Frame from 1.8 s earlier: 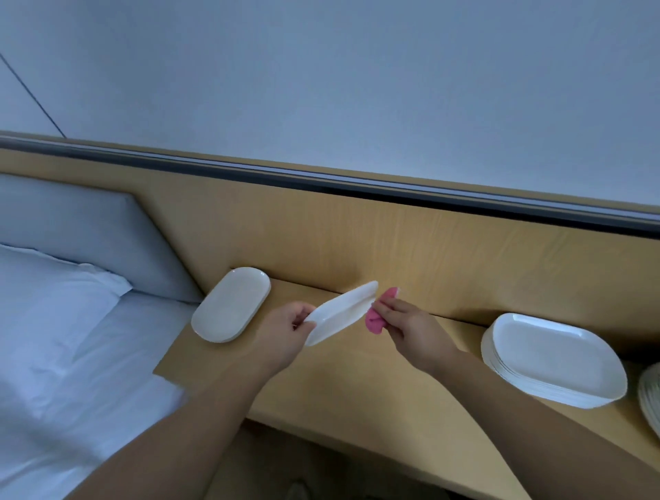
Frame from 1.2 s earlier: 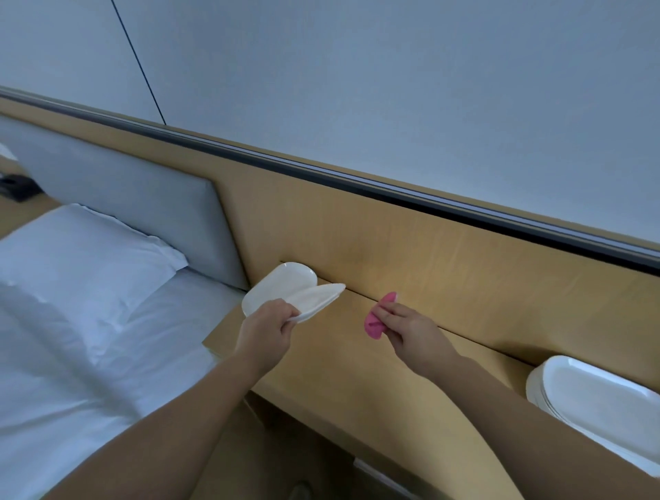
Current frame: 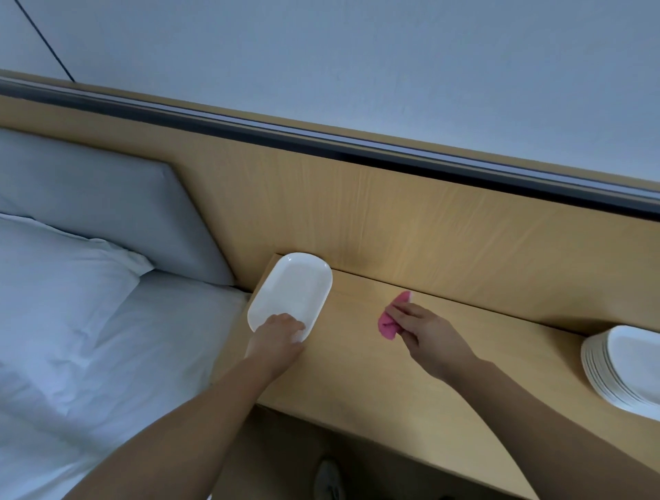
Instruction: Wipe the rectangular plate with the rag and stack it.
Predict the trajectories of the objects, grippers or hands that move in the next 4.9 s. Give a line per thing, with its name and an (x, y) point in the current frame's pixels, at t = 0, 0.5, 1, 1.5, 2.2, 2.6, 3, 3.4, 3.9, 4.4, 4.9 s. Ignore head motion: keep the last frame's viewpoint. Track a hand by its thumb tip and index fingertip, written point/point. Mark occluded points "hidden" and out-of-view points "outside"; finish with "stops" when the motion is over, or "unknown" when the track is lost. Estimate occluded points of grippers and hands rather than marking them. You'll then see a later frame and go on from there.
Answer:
pink rag: (392, 316) (599, 339) outside outside outside (628, 365) (545, 354) (470, 352) (443, 357) (436, 372) (452, 387)
white rectangular plate: (291, 295) (275, 295) stops
white rectangular plate: (639, 364) (639, 364) (639, 364) (633, 370) (578, 362) (487, 376) (456, 371) (454, 374) (458, 375) stops
left hand: (302, 333)/(304, 323) (480, 326)/(481, 315) (618, 347)/(601, 335) (605, 349)/(587, 346) (542, 336)/(538, 338) (442, 347)/(439, 345) (414, 342)/(409, 340) (418, 352)/(409, 330) (424, 388)/(412, 340) (427, 386)/(414, 338) (430, 385)/(424, 340)
right hand: (403, 330)/(386, 307) (614, 357)/(594, 345) outside outside outside (645, 384)/(629, 371) (558, 370)/(541, 361) (489, 376)/(468, 358) (431, 374)/(434, 335) (440, 393)/(414, 378) (458, 407)/(432, 387)

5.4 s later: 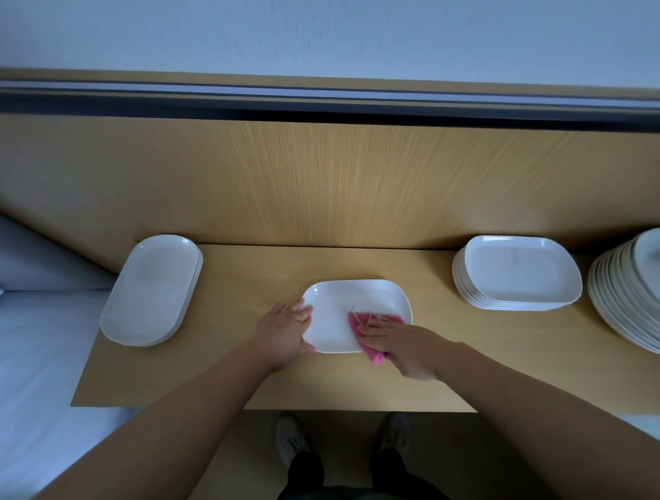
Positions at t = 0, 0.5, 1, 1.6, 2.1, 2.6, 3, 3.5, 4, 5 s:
pink rag: (372, 332) (348, 301) (370, 299) (394, 320) (397, 344) (421, 304) (420, 266) (416, 260) (393, 277) (356, 281)
white rectangular plate: (357, 315) (355, 315) (353, 314) (356, 313) (356, 313) (356, 304) (377, 293) (376, 316) (362, 310) (358, 314)
left hand: (318, 339)/(313, 304) (329, 345)/(320, 306) (328, 342)/(319, 304) (328, 342)/(318, 304) (327, 342)/(318, 304) (302, 343)/(310, 337) (342, 304)/(340, 294) (344, 297)/(346, 302) (331, 309)/(329, 298) (326, 302)/(311, 285)
right hand: (384, 350)/(356, 320) (370, 320)/(351, 315) (382, 316)/(356, 290) (408, 344)/(385, 318) (414, 343)/(397, 353) (436, 314)/(422, 315) (436, 281)/(418, 274) (429, 282)/(411, 258) (406, 296)/(386, 275) (364, 286)/(348, 258)

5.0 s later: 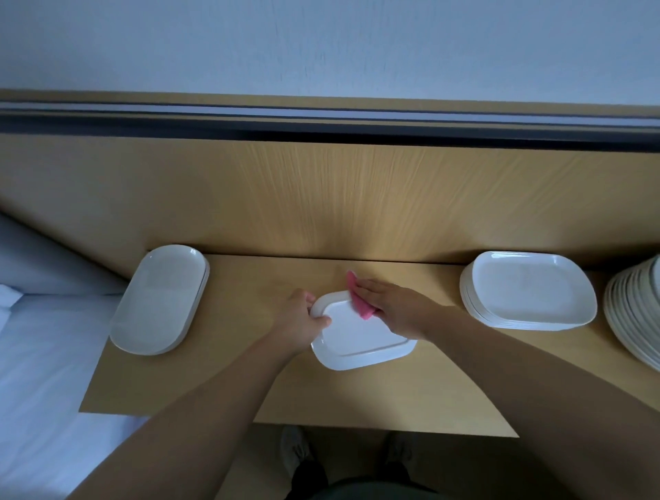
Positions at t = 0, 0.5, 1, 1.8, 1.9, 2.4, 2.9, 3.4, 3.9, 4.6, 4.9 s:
pink rag: (360, 296) (398, 303) (400, 308) (387, 343) (379, 349) (365, 344) (397, 319) (362, 341) (381, 314) (398, 331) (402, 310)
left hand: (330, 317)/(315, 299) (324, 317)/(325, 301) (333, 356)/(334, 313) (345, 366)/(331, 321) (343, 364)/(330, 319) (353, 364)/(342, 326) (342, 363)/(337, 317) (343, 362)/(339, 314) (342, 355)/(337, 308) (342, 342)/(338, 312) (349, 340)/(346, 322)
right hand: (368, 302)/(353, 273) (403, 318)/(399, 280) (410, 324)/(401, 286) (386, 361)/(393, 325) (370, 386)/(376, 342) (377, 382)/(349, 346) (417, 336)/(387, 309) (378, 372)/(342, 336) (399, 334)/(370, 300) (400, 349)/(392, 327) (406, 330)/(396, 306)

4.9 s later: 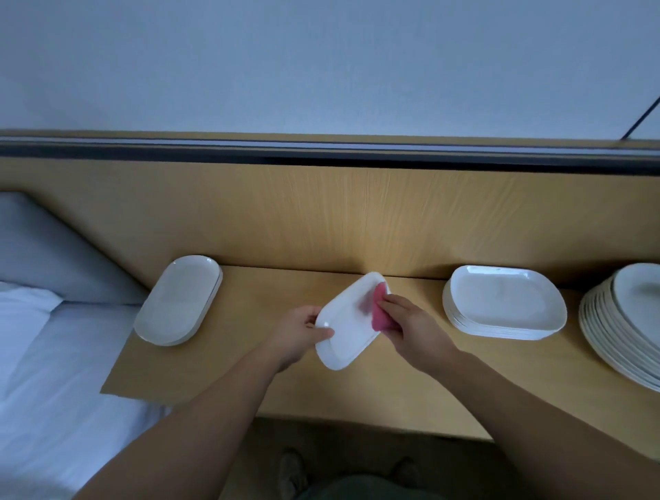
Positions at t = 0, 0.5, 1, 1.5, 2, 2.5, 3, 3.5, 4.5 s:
pink rag: (381, 307) (328, 290) (262, 289) (239, 294) (249, 291) (348, 282) (518, 312) (567, 321) (521, 289)
white rectangular plate: (351, 321) (273, 285) (189, 305) (181, 299) (187, 297) (176, 299) stops
white rectangular plate: (507, 298) (507, 298) (507, 298) (507, 298) (507, 298) (507, 298) (507, 298) (493, 301) (440, 304)
left hand: (333, 331)/(332, 316) (245, 313)/(241, 298) (163, 335)/(176, 318) (167, 337)/(182, 327) (182, 326)/(190, 326) (279, 290)/(281, 290) (430, 296)/(425, 287) (456, 287)/(447, 282) (391, 284)/(396, 278)
right hand: (384, 325)/(376, 304) (340, 309)/(323, 282) (273, 305)/(257, 279) (247, 308)/(235, 283) (256, 305)/(246, 280) (353, 306)/(344, 280) (519, 335)/(515, 298) (570, 344)/(562, 310) (524, 309)/(521, 272)

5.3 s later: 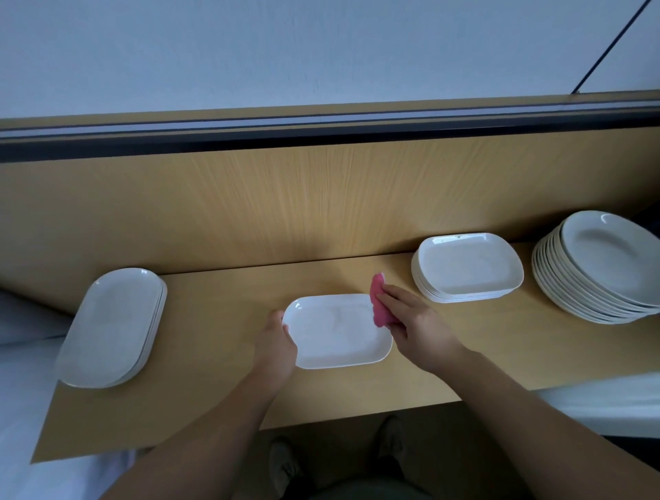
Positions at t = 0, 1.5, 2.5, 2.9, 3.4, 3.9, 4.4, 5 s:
pink rag: (381, 301) (318, 325) (332, 357) (373, 348) (358, 311) (374, 339) (381, 353) (399, 312)
left hand: (282, 324)/(284, 311) (304, 362)/(293, 309) (302, 358)/(295, 311) (302, 358)/(297, 310) (311, 361)/(315, 325) (309, 361)/(314, 326) (309, 364)/(314, 327) (281, 390)/(297, 366)
right hand: (389, 320)/(375, 295) (322, 351)/(303, 315) (340, 364)/(328, 369) (391, 357)/(377, 361) (375, 320)/(346, 298) (388, 351)/(374, 346) (395, 359)/(390, 366) (404, 322)/(398, 322)

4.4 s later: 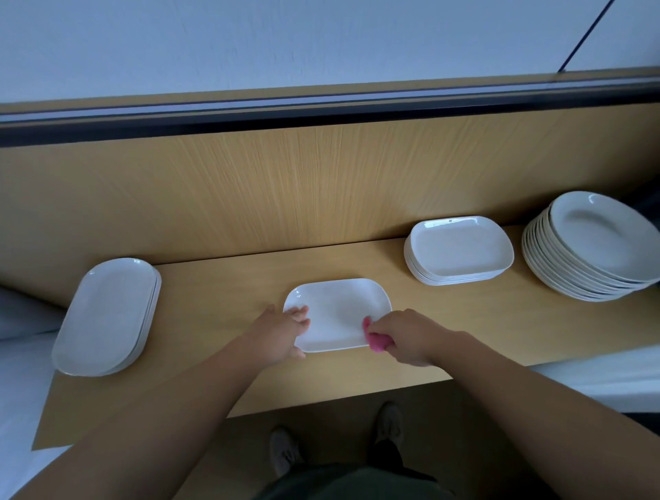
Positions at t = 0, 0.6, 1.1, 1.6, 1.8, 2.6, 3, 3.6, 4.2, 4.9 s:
pink rag: (375, 335) (391, 294) (395, 288) (381, 251) (375, 249) (330, 262) (312, 273) (310, 276) (321, 280) (363, 286)
white rectangular plate: (337, 314) (338, 311) (335, 300) (345, 291) (341, 296) (322, 297) (324, 298) (327, 304) (328, 309) (325, 318)
left hand: (304, 348)/(309, 313) (278, 375)/(293, 351) (283, 364)/(294, 346) (311, 292)/(310, 283) (307, 287)/(307, 283) (292, 293)/(285, 264) (292, 291)/(292, 287) (290, 297)/(300, 288) (291, 300)/(291, 297) (284, 310)/(284, 303)
right hand: (388, 340)/(384, 348) (396, 303)/(390, 304) (406, 299)/(396, 298) (384, 256)/(367, 245) (378, 258)/(362, 246) (330, 268)/(327, 268) (322, 292)/(301, 266) (326, 288)/(291, 263) (333, 281)/(308, 268) (368, 292)/(352, 284)

